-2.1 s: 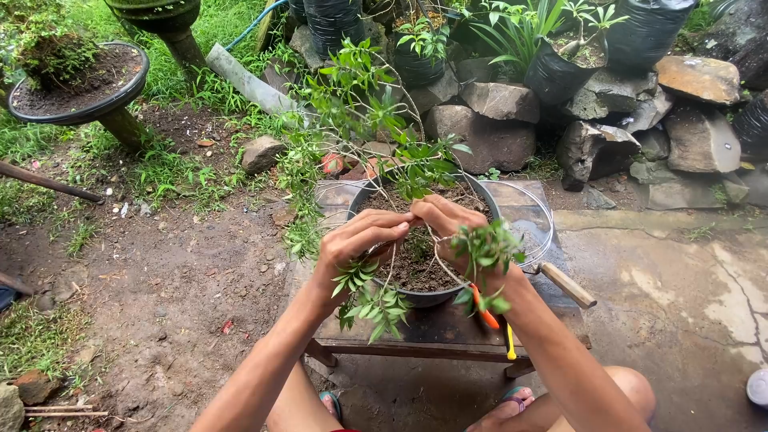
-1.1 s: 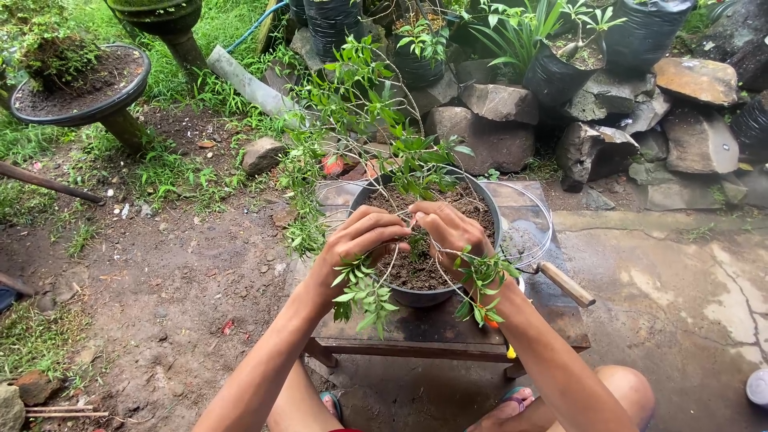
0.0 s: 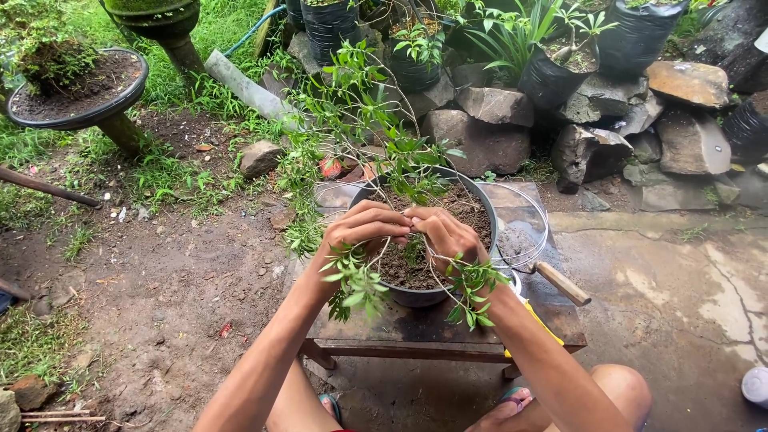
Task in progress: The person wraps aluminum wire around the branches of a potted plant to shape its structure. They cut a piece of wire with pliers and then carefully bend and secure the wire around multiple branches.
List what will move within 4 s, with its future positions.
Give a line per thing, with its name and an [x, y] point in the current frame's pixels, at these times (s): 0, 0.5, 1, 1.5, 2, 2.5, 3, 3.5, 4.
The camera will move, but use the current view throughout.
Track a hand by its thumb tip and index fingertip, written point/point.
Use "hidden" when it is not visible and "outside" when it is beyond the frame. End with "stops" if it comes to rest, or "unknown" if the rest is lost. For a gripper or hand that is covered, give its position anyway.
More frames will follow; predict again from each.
left hand: [400, 235]/[411, 237] [395, 243]/[399, 240] [391, 243]/[393, 244] [388, 245]/[394, 246] [373, 242]/[375, 219] [273, 241]/[272, 227] [372, 312]/[382, 301] [393, 224]/[395, 218] [399, 232]/[400, 224]
right hand: [424, 224]/[417, 230] [420, 224]/[414, 229] [426, 225]/[417, 230] [420, 226]/[416, 229] [440, 247]/[438, 235] [426, 234]/[402, 242] [401, 243]/[393, 237] [410, 235]/[399, 243] [414, 237]/[404, 242]

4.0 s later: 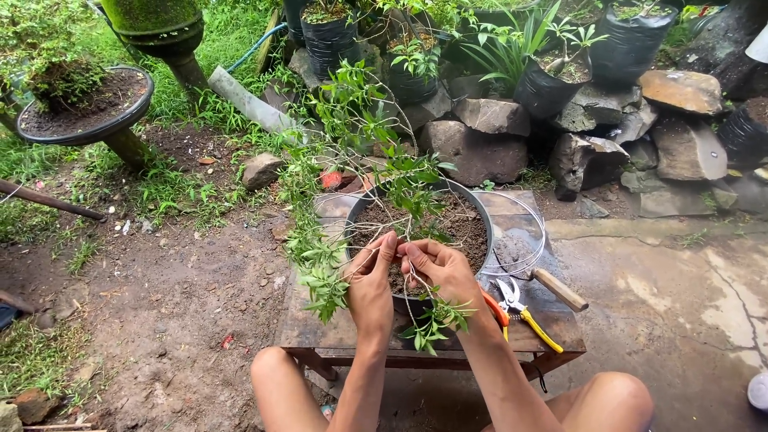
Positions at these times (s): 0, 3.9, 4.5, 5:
left hand: [394, 238]/[395, 231] [444, 412]/[449, 414] [468, 410]/[458, 421] [450, 403]/[453, 419]
right hand: [410, 244]/[400, 249] [541, 245]/[546, 251] [539, 238]/[547, 250] [545, 222]/[539, 224]

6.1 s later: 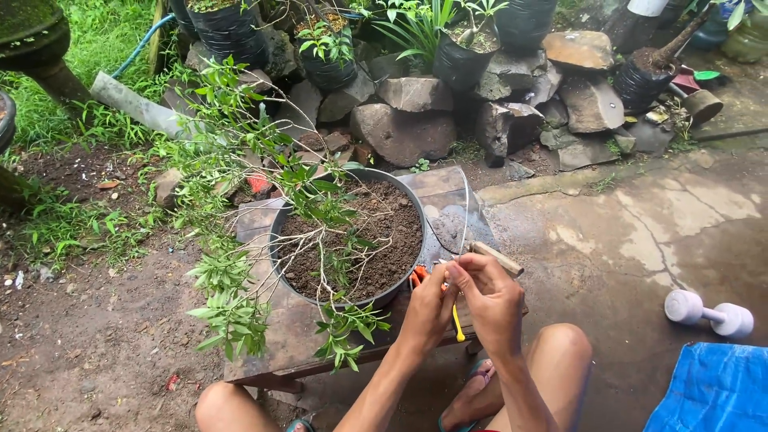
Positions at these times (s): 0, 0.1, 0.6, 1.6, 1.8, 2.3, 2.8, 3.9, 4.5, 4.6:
coil of silver wire: [458, 218] [475, 217] [470, 234] [457, 225] [458, 217] [461, 208] [465, 203] [485, 233] stops
orange-handled pliers: [419, 276] [419, 276] [419, 276] [419, 276] [430, 303] [437, 298] [503, 378] [479, 271] stops
left hand: [458, 282]/[456, 280] [460, 288]/[460, 290] [455, 285]/[463, 286] [444, 248]/[443, 245] [445, 242]/[445, 237] [442, 235]/[445, 231] [437, 223]/[442, 225] [443, 231]/[447, 243] stops
right hand: [450, 272]/[455, 260] [460, 277]/[465, 264] [474, 272]/[470, 267] [452, 318]/[451, 318] [427, 307]/[441, 281] [430, 301]/[446, 320] [498, 384]/[501, 398] [472, 281]/[479, 244] stops

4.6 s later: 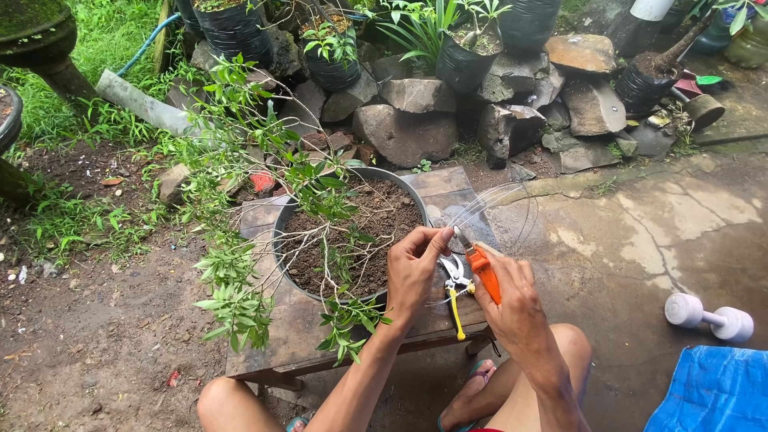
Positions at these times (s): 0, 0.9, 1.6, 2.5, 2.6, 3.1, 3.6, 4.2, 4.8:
coil of silver wire: [486, 233] [485, 231] [464, 212] [424, 191] [425, 189] [431, 189] [415, 155] [437, 205] [422, 207]
orange-handled pliers: [480, 264] [481, 271] [479, 279] [433, 289] [430, 290] [413, 294] stops
short piece of silver wire: hidden hidden hidden hidden hidden hidden [421, 305] [268, 368] hidden
left hand: [448, 235]/[452, 241] [465, 232]/[466, 231] [450, 225]/[453, 223] [457, 211]/[457, 209] [460, 211]/[458, 209] [472, 217]/[472, 216] [410, 318]/[416, 319] [249, 402]/[251, 410] [155, 382]/[159, 372]
right hand: [473, 282]/[482, 246] [465, 281]/[473, 262] [466, 290]/[473, 265] [412, 292]/[425, 272] [414, 289]/[431, 269] [458, 256]/[443, 265] [458, 191]/[449, 187] [438, 206]/[433, 216] [434, 229]/[430, 236]

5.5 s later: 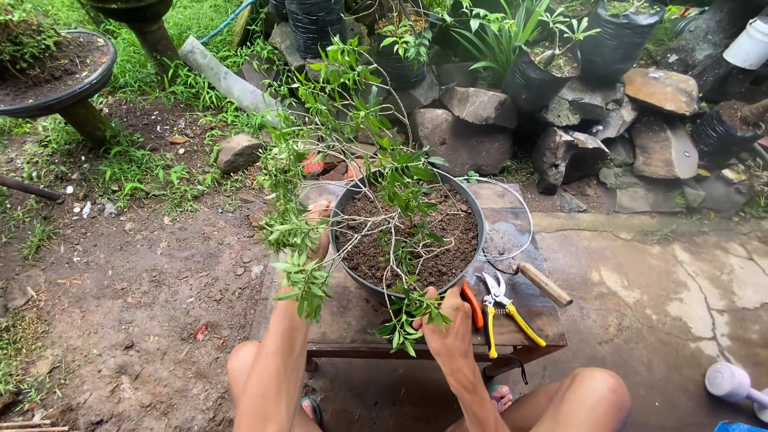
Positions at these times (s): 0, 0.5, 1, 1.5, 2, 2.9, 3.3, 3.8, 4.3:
short piece of silver wire: hidden hidden hidden hidden [375, 326] [415, 262] [417, 258] [414, 253] [418, 243]
left hand: [290, 261]/[295, 260] [280, 314]/[286, 312] [291, 386]/[296, 381] [280, 340]/[286, 332] [357, 358]/[360, 349] [416, 294]/[413, 284] [425, 299]/[418, 279] [388, 288]/[406, 246] [400, 263]/[412, 249]
right hand: [428, 312]/[429, 302] [454, 272]/[446, 288] [475, 245]/[476, 256] [479, 251]/[476, 268] [501, 293]/[498, 281] [424, 249]/[423, 248] [418, 257]/[426, 267] [417, 270]/[416, 269] [420, 264]/[418, 253]

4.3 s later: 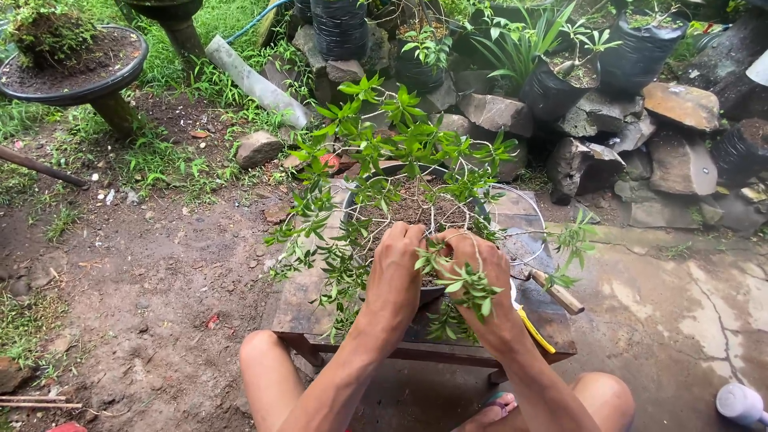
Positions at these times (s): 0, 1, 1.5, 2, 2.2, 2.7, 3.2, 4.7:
left hand: [413, 251]/[424, 239] [416, 241]/[421, 240] [416, 239]/[420, 244] [423, 239]/[424, 243] [425, 238]/[425, 240] [420, 233]/[422, 235] [433, 240]/[435, 242] [427, 243]/[424, 248]

